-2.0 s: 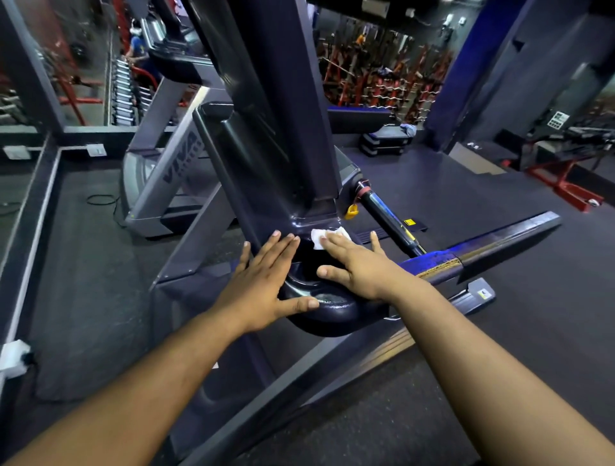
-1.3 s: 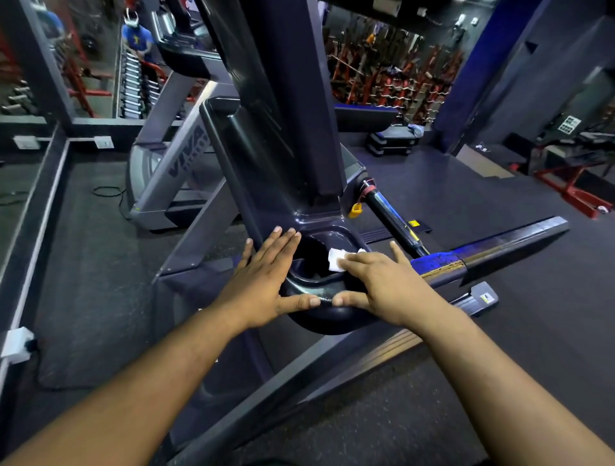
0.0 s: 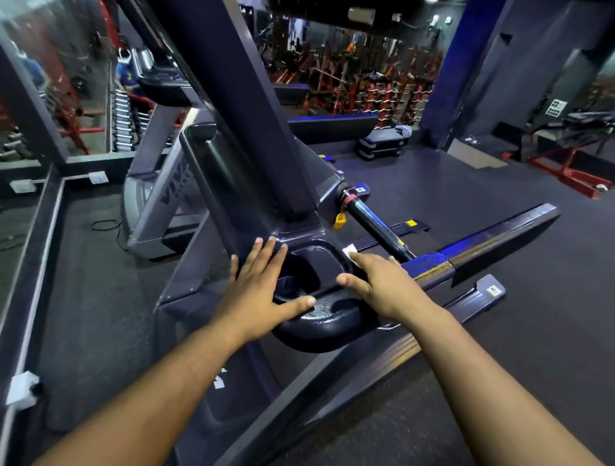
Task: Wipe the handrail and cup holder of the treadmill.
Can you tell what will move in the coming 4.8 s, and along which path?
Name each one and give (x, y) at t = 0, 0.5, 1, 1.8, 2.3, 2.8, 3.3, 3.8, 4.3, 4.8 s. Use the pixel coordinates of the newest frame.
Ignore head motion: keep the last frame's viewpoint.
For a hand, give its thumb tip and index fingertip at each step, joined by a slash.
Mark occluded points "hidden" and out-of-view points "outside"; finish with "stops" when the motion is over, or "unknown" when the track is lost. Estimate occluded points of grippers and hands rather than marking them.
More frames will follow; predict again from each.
white cleaning wipe: (352, 253) (314, 236) (254, 277) (349, 288) (308, 265) (297, 266) (287, 292) (248, 266) (312, 309) (345, 324)
left hand: (313, 299)/(283, 240) (301, 310)/(256, 241) (283, 332)/(237, 247) (288, 346)/(264, 260) (290, 344)/(263, 258) (288, 343)/(263, 259) (290, 342)/(258, 256) (269, 335)/(245, 255) (293, 339)/(271, 258) (318, 358)/(314, 282)
right hand: (334, 275)/(345, 253) (314, 254)/(315, 240) (275, 293)/(258, 283) (326, 329)/(342, 290) (291, 296)/(301, 262) (292, 314)/(298, 278) (279, 299)/(276, 275) (251, 291)/(249, 256) (294, 356)/(306, 311) (313, 375)/(339, 324)

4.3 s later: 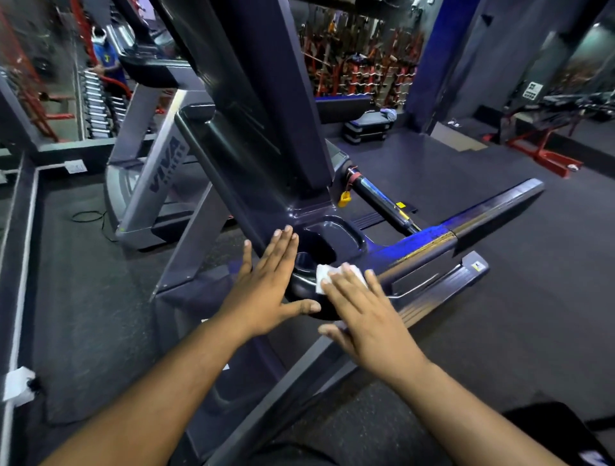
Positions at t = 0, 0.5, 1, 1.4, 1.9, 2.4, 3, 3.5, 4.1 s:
white cleaning wipe: (334, 278) (364, 290) (427, 271) (455, 229) (487, 210) (499, 206) (510, 204) (537, 185) (544, 195)
left hand: (320, 305)/(292, 231) (343, 321)/(332, 254) (394, 316)/(396, 250) (432, 288)/(417, 232) (466, 270)/(456, 216) (485, 254)/(475, 204) (515, 232)/(505, 190) (523, 226)/(517, 185) (537, 214)/(533, 176)
right hand: (321, 321)/(328, 280) (337, 339)/(358, 291) (394, 298)/(422, 274) (434, 259)/(447, 226) (462, 242)/(473, 207) (481, 237)/(493, 202) (498, 239)/(508, 205) (525, 202)/(535, 186) (541, 194)/(536, 187)

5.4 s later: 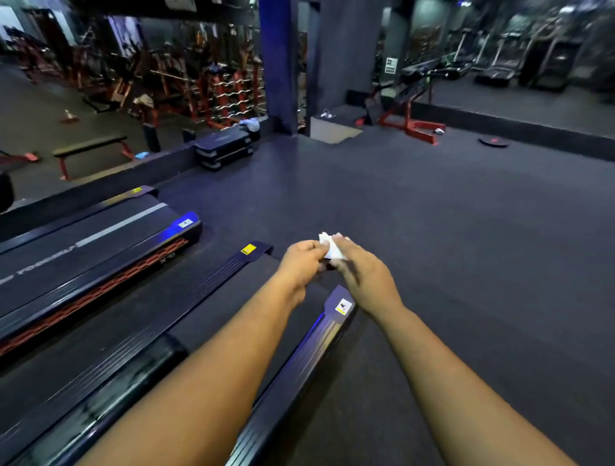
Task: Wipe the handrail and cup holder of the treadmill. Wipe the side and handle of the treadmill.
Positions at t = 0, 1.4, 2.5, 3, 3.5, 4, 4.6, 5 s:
white cleaning wipe: (332, 246) (230, 198) (121, 162) (118, 240) (103, 395) (66, 373) (115, 388) (102, 340)
left hand: (327, 247)/(336, 251) (230, 204)/(234, 203) (132, 162)/(124, 162) (141, 233)/(117, 234) (130, 397)/(109, 451) (99, 406)/outside (102, 412)/outside (100, 411)/outside
right hand: (336, 260)/(335, 237) (240, 191)/(234, 187) (124, 163)/(116, 160) (124, 243)/(119, 247) (119, 370)/(101, 403) (88, 316)/(90, 402) (138, 357)/(121, 393) (140, 274)/(116, 375)

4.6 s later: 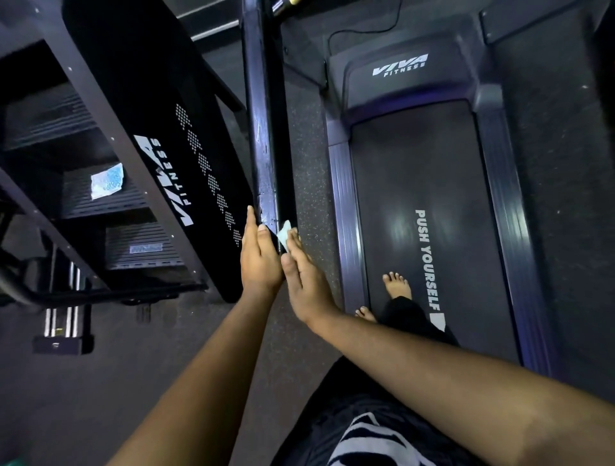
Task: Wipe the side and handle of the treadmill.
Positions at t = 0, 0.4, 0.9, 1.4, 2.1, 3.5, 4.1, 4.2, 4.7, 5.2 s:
white cleaning wipe: (284, 234) (283, 244) (288, 208) (291, 177) (279, 194) (276, 129) (268, 92) (270, 99) (267, 78) (271, 60)
left hand: (261, 226)/(250, 207) (260, 226)/(249, 208) (262, 224)/(249, 208) (268, 219)/(248, 206) (265, 195)/(246, 178) (267, 193)/(247, 169) (268, 118)/(250, 103) (265, 114)/(249, 102) (262, 108)/(247, 95) (264, 97)/(245, 84)
right hand: (283, 255)/(291, 235) (272, 295)/(288, 239) (278, 246)/(291, 209) (273, 200)/(292, 183) (271, 244)/(281, 199) (256, 143)/(281, 131) (259, 123)/(270, 99) (265, 136)/(271, 113) (260, 97)/(274, 94) (260, 73)/(275, 76)

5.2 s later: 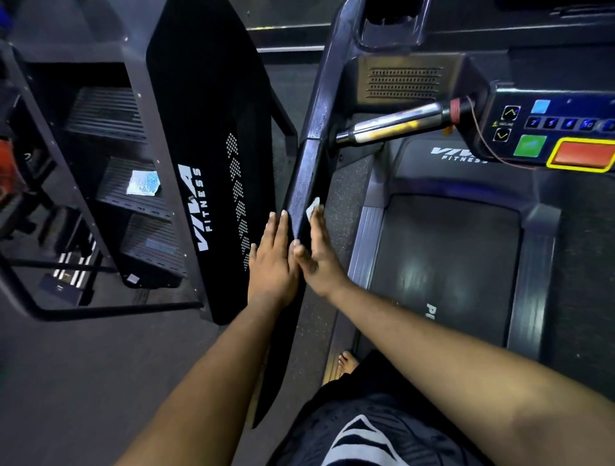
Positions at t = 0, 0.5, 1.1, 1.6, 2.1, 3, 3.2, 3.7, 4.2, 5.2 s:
white cleaning wipe: (313, 209) (321, 181) (326, 154) (326, 154) (331, 165) (309, 234) (291, 296) (280, 349) (283, 402) (369, 318)
left hand: (295, 240)/(283, 212) (294, 238)/(282, 212) (293, 239)/(283, 210) (292, 239)/(283, 210) (293, 238)/(283, 210) (270, 303)/(258, 273) (265, 329)/(253, 296) (252, 381)/(240, 351) (275, 421)/(262, 396) (362, 321)/(371, 319)
right hand: (293, 242)/(316, 209) (299, 203)/(323, 184) (304, 171)/(328, 157) (302, 171)/(327, 158) (311, 178)/(334, 167) (285, 258)/(316, 225) (267, 331)/(297, 287) (276, 360)/(283, 339) (280, 398)/(282, 398) (373, 349)/(382, 331)

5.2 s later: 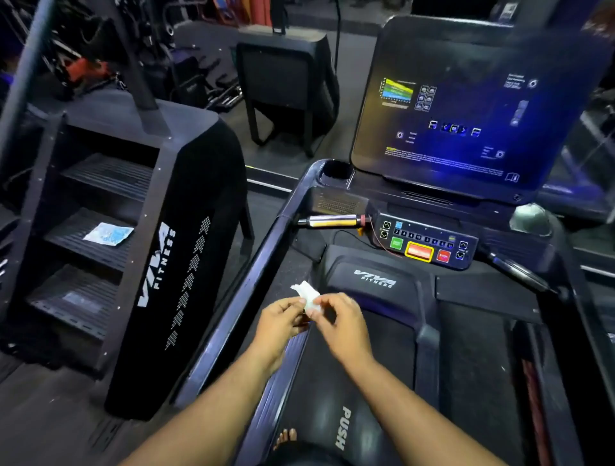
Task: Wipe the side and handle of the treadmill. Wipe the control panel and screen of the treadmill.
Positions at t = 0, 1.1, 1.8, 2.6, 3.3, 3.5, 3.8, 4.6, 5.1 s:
white cleaning wipe: (308, 298) (327, 251) (324, 224) (311, 221) (316, 222) (320, 221) (327, 223) (342, 223) (329, 224)
left hand: (303, 304)/(308, 305) (315, 250)/(316, 249) (318, 223)/(314, 217) (302, 230)/(294, 200) stops
right hand: (309, 310)/(315, 306) (344, 259)/(344, 250) (333, 225)/(331, 218) (318, 228)/(317, 214) (309, 235)/(315, 213) (310, 229)/(319, 216) (315, 242)/(323, 216) (331, 243)/(342, 215) (330, 239)/(330, 216)

